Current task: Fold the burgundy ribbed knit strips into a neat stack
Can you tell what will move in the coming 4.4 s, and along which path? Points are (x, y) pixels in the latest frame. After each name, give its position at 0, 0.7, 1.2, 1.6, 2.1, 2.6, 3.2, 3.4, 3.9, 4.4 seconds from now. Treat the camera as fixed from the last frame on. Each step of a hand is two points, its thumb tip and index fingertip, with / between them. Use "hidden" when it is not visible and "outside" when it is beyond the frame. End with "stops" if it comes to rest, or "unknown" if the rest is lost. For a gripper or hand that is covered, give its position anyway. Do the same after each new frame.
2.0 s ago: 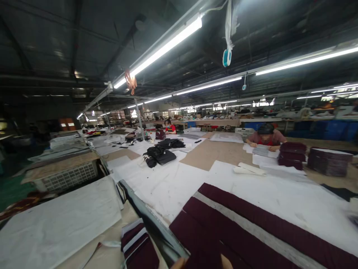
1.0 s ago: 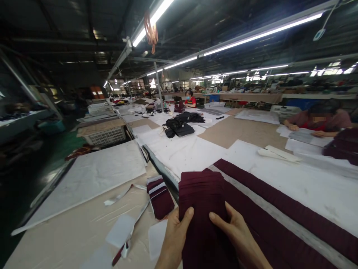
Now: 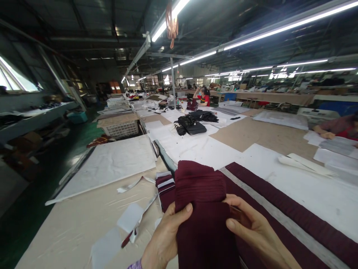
left hand: (193, 206)/(192, 201) (202, 215)/(200, 200) (202, 214)/(200, 200) (201, 214)/(199, 200) (197, 212)/(196, 200) (201, 216)/(198, 200) stops
right hand: (226, 218)/(220, 210) (215, 217)/(208, 204) (222, 217)/(225, 229) (222, 216)/(221, 208) (215, 217)/(208, 201) (212, 216)/(205, 205) (218, 216)/(214, 207) (216, 216)/(208, 210) stops

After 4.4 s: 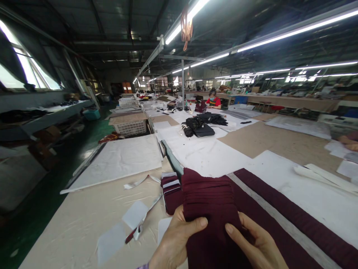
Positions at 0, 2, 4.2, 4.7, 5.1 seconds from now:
stack of burgundy ribbed knit pieces: (213, 221) (210, 220) (211, 219) (206, 214) (205, 214)
left hand: (210, 221)/(207, 206) (208, 223)/(204, 203) (209, 232)/(209, 208) (195, 207)/(198, 195) (179, 190)/(192, 184)
right hand: (226, 224)/(217, 219) (226, 226)/(220, 213) (226, 215)/(224, 199) unknown

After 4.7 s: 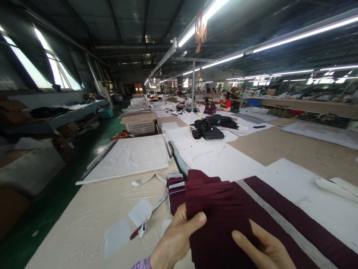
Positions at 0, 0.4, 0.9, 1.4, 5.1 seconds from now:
stack of burgundy ribbed knit pieces: (217, 223) (215, 222) (216, 222) (222, 229) hidden
left hand: (206, 214)/(209, 202) (188, 194)/(201, 188) (215, 246)/(212, 200) (221, 244)/(223, 212) unknown

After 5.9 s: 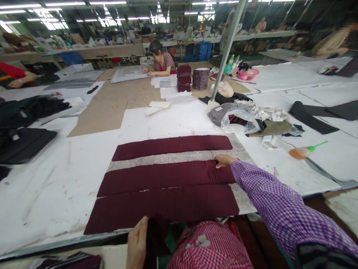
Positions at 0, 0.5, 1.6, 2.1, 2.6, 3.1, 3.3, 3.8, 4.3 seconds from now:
stack of burgundy ribbed knit pieces: (157, 241) (207, 202) (211, 196) stops
left hand: (146, 218)/(153, 227) (209, 182)/(213, 176) (213, 177)/(220, 170) stops
right hand: (215, 165)/(215, 163) (213, 162)/(212, 160) (210, 162)/(209, 159) (210, 163)/(210, 161) (230, 163)/(230, 161) (230, 164)/(231, 163) (230, 163)/(231, 162) (224, 163)/(224, 157) (227, 162)/(229, 155)

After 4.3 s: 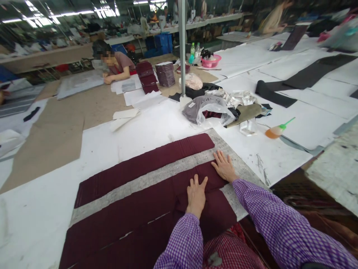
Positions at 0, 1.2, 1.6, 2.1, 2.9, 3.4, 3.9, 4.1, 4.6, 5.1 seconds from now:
right hand: (212, 163)/(212, 154) (180, 185)/(178, 172) unknown

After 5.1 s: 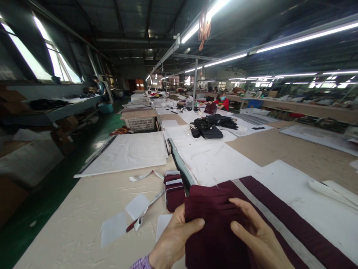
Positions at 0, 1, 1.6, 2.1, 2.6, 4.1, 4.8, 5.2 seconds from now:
stack of burgundy ribbed knit pieces: (215, 227) (215, 228) (211, 224) (213, 223) (213, 231) (217, 214) (214, 220) (217, 218)
left hand: (207, 221)/(206, 206) (208, 221)/(208, 204) (187, 192)/(200, 188) (185, 197)/(199, 188) (205, 216)/(208, 204) (178, 179)/(185, 182) (195, 189)/(205, 195) (186, 179)/(206, 189)
right hand: (231, 216)/(229, 202) (228, 212)/(228, 205) (226, 211)/(224, 209) (227, 207)/(228, 210) (228, 212)/(228, 198) (234, 220)/(229, 208) (222, 207)/(214, 193) (224, 207)/(217, 195)

